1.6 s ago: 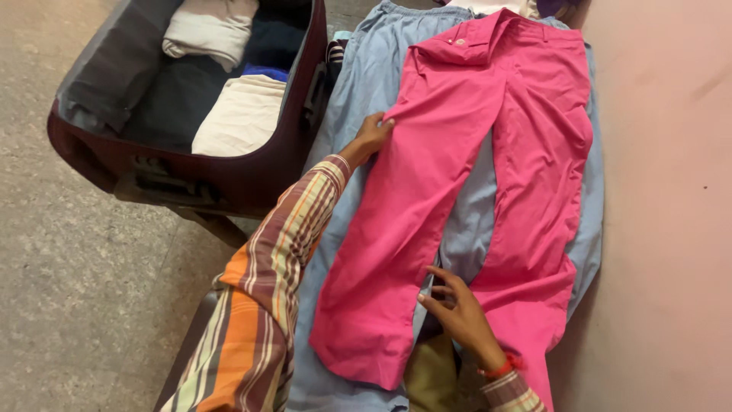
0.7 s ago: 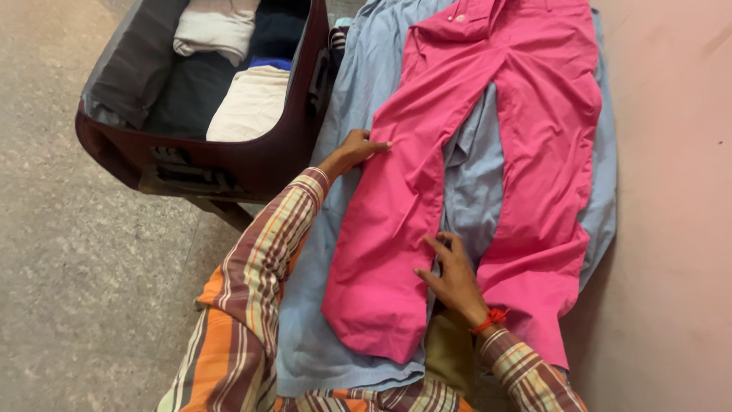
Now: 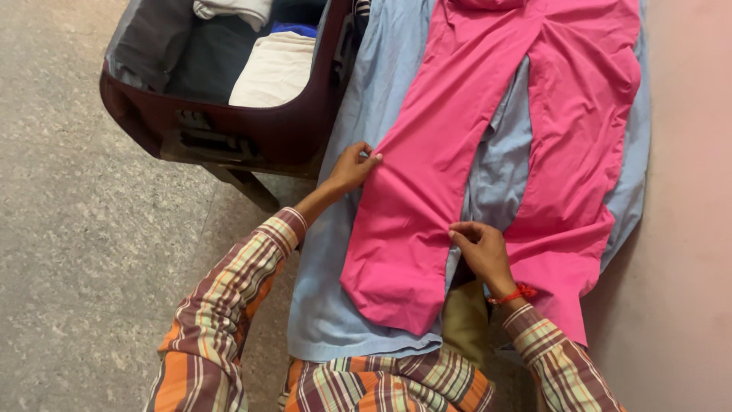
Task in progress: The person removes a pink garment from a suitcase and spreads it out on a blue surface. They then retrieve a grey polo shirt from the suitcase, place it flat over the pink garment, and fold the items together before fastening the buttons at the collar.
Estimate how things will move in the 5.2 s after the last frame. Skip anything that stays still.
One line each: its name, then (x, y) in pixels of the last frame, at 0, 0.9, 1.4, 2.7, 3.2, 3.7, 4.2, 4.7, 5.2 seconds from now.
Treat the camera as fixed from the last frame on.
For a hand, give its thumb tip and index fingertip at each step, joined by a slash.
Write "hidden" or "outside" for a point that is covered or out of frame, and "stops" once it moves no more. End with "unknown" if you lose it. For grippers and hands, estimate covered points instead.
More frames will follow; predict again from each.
pink trousers: (486, 97) (472, 109) (463, 118) (458, 125) (493, 101) (491, 89) (494, 88) (497, 85) (496, 94)
left hand: (384, 160)/(377, 160) (356, 225)/(356, 216) (348, 261)/(347, 229) (337, 268)/(316, 255) (402, 128)/(391, 129) (393, 117)/(383, 124) (417, 79)/(410, 88) (407, 78)/(404, 86) (425, 43)/(405, 58)
right hand: (451, 234)/(452, 227) (440, 241)/(449, 240) (421, 274)/(430, 273) (425, 291)/(431, 279) (468, 154)/(471, 166) (480, 141)/(478, 156) (491, 96)/(496, 110) (525, 31)/(542, 31) (509, 48)/(515, 35)

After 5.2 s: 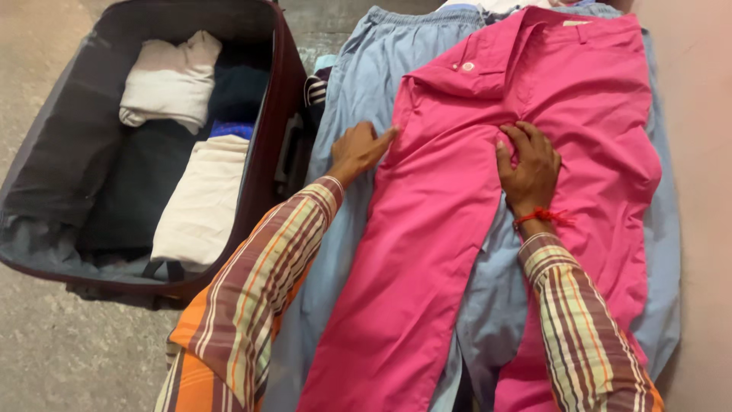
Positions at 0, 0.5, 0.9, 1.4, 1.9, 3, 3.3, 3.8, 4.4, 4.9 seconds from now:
pink trousers: (486, 195) (485, 190) (485, 184) (486, 179) (485, 174) (466, 175) (467, 173) (491, 154) (499, 157) (521, 234)
left hand: (396, 132)/(375, 145) (405, 101)/(395, 85) (447, 76)/(450, 48) (433, 53)/(407, 51) (431, 41)/(411, 26) (483, 108)/(468, 71) (479, 109)/(465, 73) (487, 110)/(466, 65) (487, 112)/(466, 68) (532, 216)/(547, 153)
right hand: (499, 144)/(506, 126) (498, 145)/(506, 124) (496, 143)/(504, 122) (496, 143)/(507, 120) (500, 143)/(505, 132) (486, 145)/(496, 123) (579, 107)/(584, 87) (639, 41)/(637, 23) (650, 122)/(656, 107) (640, 221)/(653, 213)

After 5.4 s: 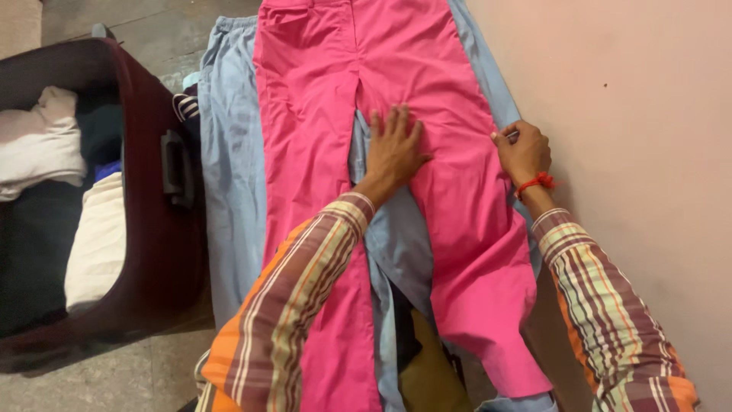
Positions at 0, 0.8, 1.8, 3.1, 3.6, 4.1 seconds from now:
pink trousers: (343, 154) (340, 157) (345, 159) (390, 120) stops
left hand: (437, 164)/(427, 123) (433, 240)/(447, 184) (433, 275)/(451, 219) (224, 162)/(204, 137) (122, 200)/(76, 200) (91, 163)/(75, 178)
right hand: (490, 138)/(503, 142) (514, 225)/(525, 229) (519, 265)/(528, 270) (434, 225)/(447, 188) (436, 217)/(450, 189) unknown

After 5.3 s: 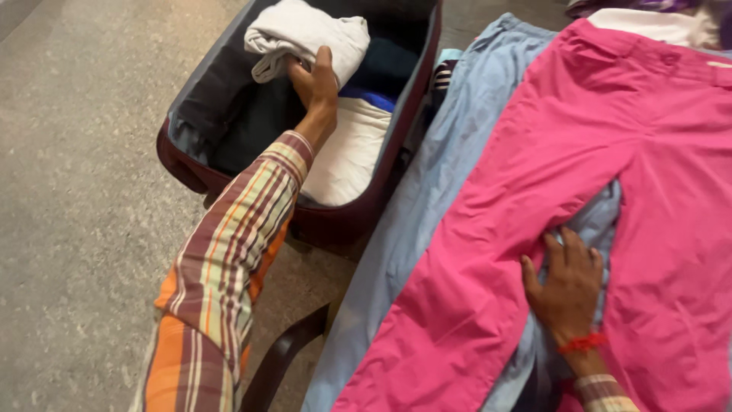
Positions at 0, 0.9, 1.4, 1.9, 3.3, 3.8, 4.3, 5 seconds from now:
light grey garment: (307, 39) (565, 250) (543, 260) (519, 268) (516, 284) (503, 282) (535, 271) (533, 276)
left hand: (326, 49)/(295, 46) (516, 277)/(560, 265) (535, 322)/(528, 253) (491, 272)/(490, 253) (433, 299)/(439, 290) (415, 298)/(420, 301) (454, 328)/(470, 330) (457, 337)/(463, 343)
right hand: (524, 257)/(550, 233) (639, 292)/(570, 254) (549, 294)/(546, 276) (550, 311)/(543, 284) (621, 290)/(651, 268) (596, 280)/(628, 257) (621, 217)/(648, 193) (571, 289)/(579, 258)

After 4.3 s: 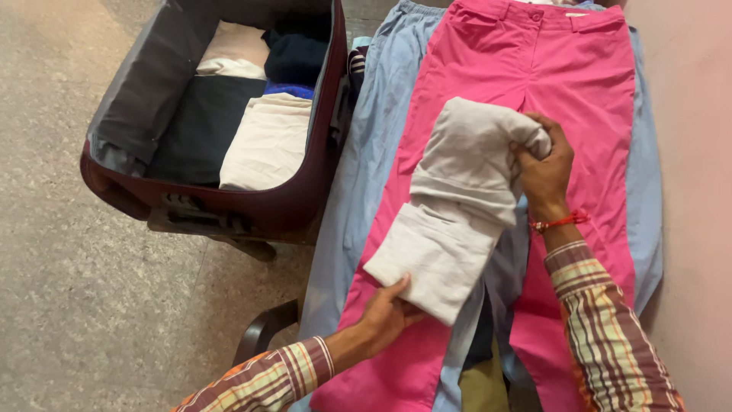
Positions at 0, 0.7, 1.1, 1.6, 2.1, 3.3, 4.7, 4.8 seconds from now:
light grey garment: (457, 206) (457, 211) (455, 213) (472, 172) (474, 187) (468, 182) (480, 197) (478, 196)
left hand: (404, 274)/(420, 274) (409, 282)/(418, 289) (410, 285)/(416, 293) (415, 295)/(424, 299) (419, 302)/(428, 306) (423, 300)/(431, 299) (412, 297)/(411, 290) (401, 290)/(394, 279)
right hand: (511, 144)/(525, 119) (488, 212)/(487, 185) (515, 144)/(518, 123) (562, 47)/(565, 32) (531, 90)/(538, 99) (513, 96)/(533, 62) (472, 279)/(484, 263) (471, 278)/(482, 264)

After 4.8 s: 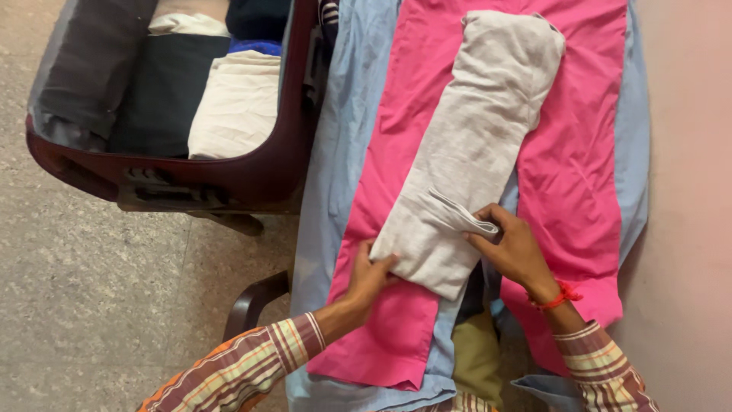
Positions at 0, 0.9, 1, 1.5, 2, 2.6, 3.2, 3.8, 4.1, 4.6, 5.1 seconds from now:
light grey garment: (471, 151) (471, 157) (471, 160) (466, 165) (460, 181) (456, 182) (457, 183) (531, 170) (578, 160) (592, 110) (548, 108)
left hand: (396, 254)/(388, 244) (392, 256)/(399, 230) (393, 254)/(398, 232) (372, 269)/(383, 264) (394, 337)/(382, 302) (387, 328)/(402, 311) (387, 338)/(387, 326) (421, 351)/(430, 354) (502, 346)/(510, 345) (567, 287)/(574, 284) (566, 276)/(569, 264)
right hand: (468, 236)/(478, 222) (456, 261)/(460, 243) (465, 251)/(476, 236) (452, 294)/(450, 284) (417, 333)/(414, 326) (554, 77)/(557, 84) (526, 33)/(519, 32) outside outside outside (582, 45)/(614, 25)

